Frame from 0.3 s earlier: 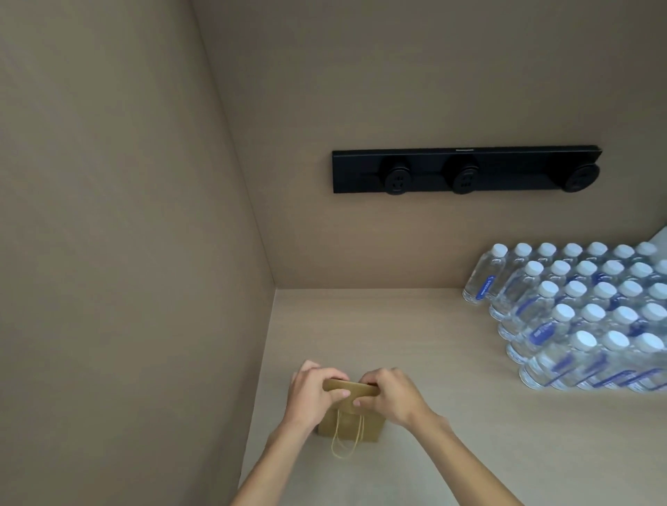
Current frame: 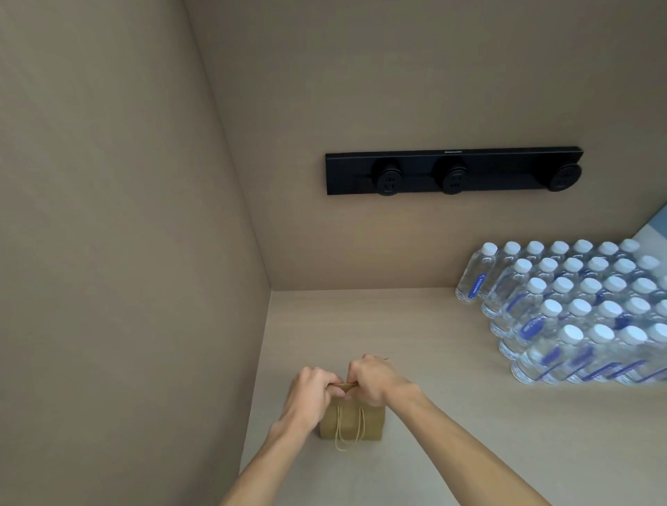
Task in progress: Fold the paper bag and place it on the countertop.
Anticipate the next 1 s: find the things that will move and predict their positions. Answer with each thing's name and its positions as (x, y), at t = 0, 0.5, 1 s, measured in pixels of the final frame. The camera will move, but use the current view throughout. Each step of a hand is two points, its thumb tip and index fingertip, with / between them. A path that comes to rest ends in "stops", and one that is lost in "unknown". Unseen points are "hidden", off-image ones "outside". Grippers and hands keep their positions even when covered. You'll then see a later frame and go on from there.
left hand: (338, 393)/(345, 386) (324, 391)/(337, 384) (326, 383)/(328, 370)
right hand: (346, 391)/(354, 388) (384, 399)/(401, 403) (384, 393)/(377, 375)

